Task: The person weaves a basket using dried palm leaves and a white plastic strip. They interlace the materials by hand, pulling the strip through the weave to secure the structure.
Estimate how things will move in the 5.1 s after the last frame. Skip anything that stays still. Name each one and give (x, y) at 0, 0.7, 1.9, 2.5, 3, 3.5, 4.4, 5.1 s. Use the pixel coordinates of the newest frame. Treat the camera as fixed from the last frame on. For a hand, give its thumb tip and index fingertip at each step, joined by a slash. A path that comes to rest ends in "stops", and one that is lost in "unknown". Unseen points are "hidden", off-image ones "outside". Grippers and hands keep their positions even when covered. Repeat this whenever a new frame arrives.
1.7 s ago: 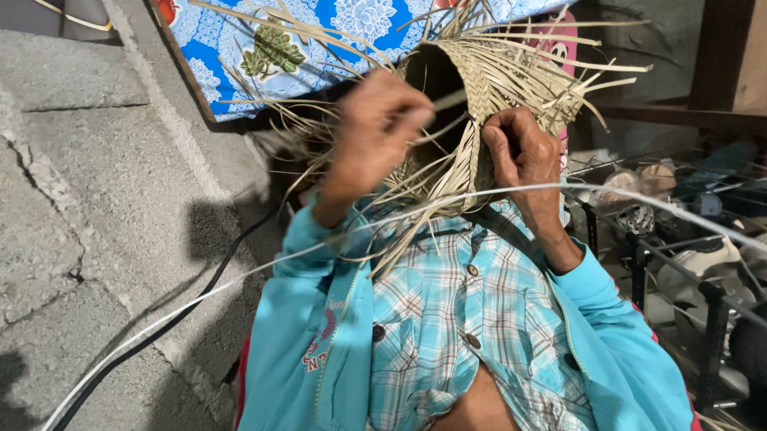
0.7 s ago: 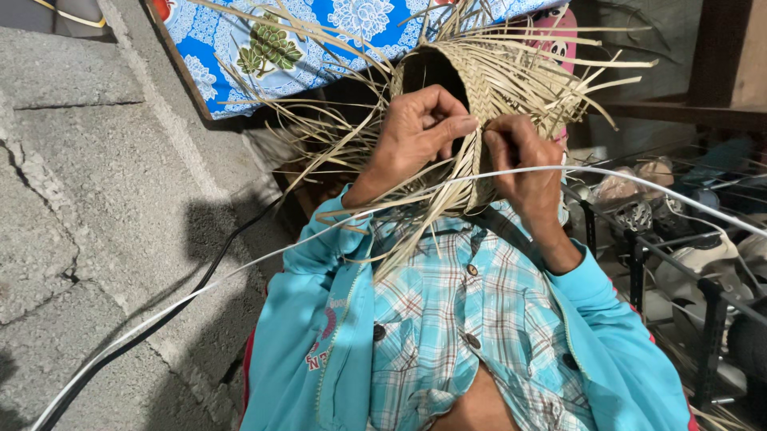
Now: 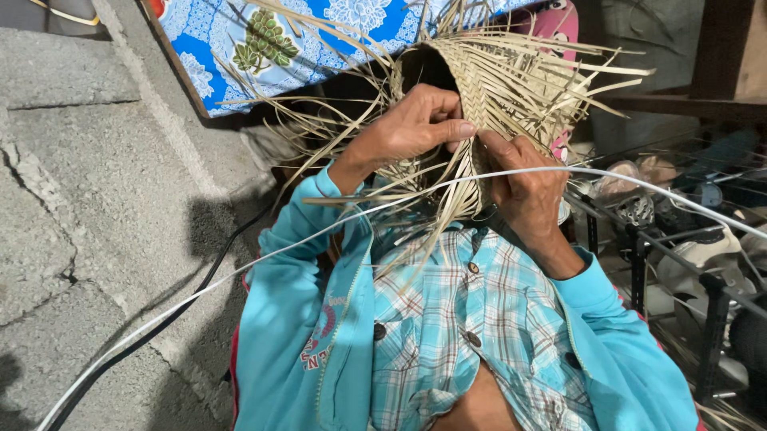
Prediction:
partly woven palm leaf basket: (485, 102) (487, 105) (486, 102) (486, 99) (489, 85) (497, 84) (490, 97) (489, 99)
left hand: (474, 130)/(460, 139) (485, 159)/(483, 153) (475, 111)/(464, 131) (480, 106)/(474, 130) (495, 78)/(487, 99) (504, 70)/(508, 60) (485, 120)/(474, 88) (483, 133)/(473, 111)
right hand: (494, 158)/(486, 131) (501, 180)/(489, 141) (687, 204)/(684, 178) (665, 211)/(658, 180) (617, 214)/(608, 182) (606, 215)/(596, 185) (627, 172)/(625, 143) (528, 180)/(508, 136)

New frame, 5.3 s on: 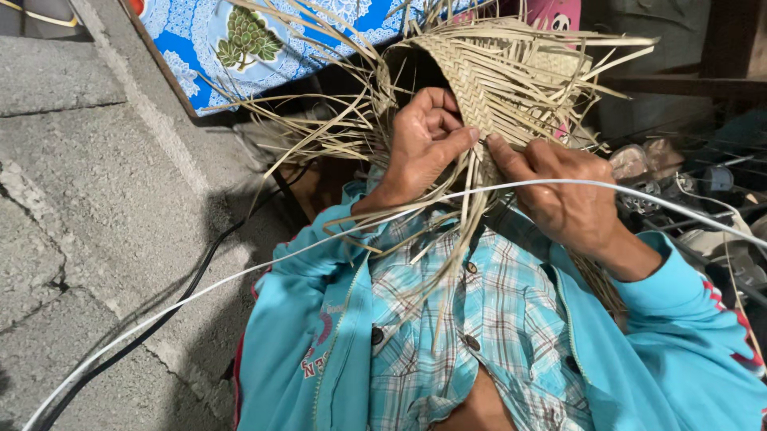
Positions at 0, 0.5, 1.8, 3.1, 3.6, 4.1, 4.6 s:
left hand: (474, 130)/(464, 107) (470, 128)/(472, 102) (367, 76)/(377, 75) (473, 129)/(465, 129) (464, 126)/(463, 118) (466, 122)/(467, 121) (478, 127)/(460, 131)
right hand: (515, 169)/(492, 133) (501, 166)/(488, 133) (502, 134)/(503, 127) (492, 134)/(497, 127) (498, 128)/(502, 122) (497, 129)/(501, 125) (496, 141)/(489, 123)

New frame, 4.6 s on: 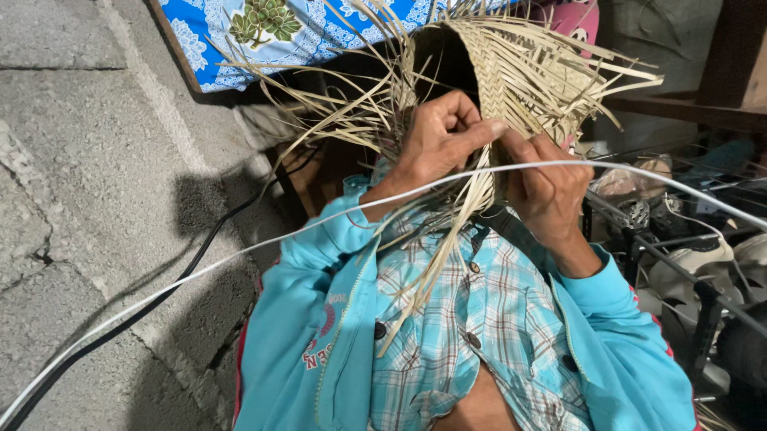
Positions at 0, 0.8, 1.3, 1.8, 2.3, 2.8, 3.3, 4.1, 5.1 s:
partly woven palm leaf basket: (497, 92) (497, 103) (496, 104) (497, 106) (501, 102) (503, 101) (504, 101) (502, 104) (498, 110)
left hand: (494, 132)/(474, 134) (493, 138)/(502, 145) (490, 132)/(484, 152) (496, 127)/(476, 147) (454, 149)/(481, 150) (467, 124)/(478, 104) (468, 93)/(503, 66) (505, 125)/(481, 159) (512, 132)/(481, 169)
right hand: (507, 148)/(505, 130) (508, 168)/(500, 138) (584, 198)/(569, 169) (587, 187)/(594, 164) (538, 157)/(545, 151) (540, 158)/(547, 160) (533, 161)/(540, 160) (543, 177)/(555, 164) (575, 178)/(579, 177)

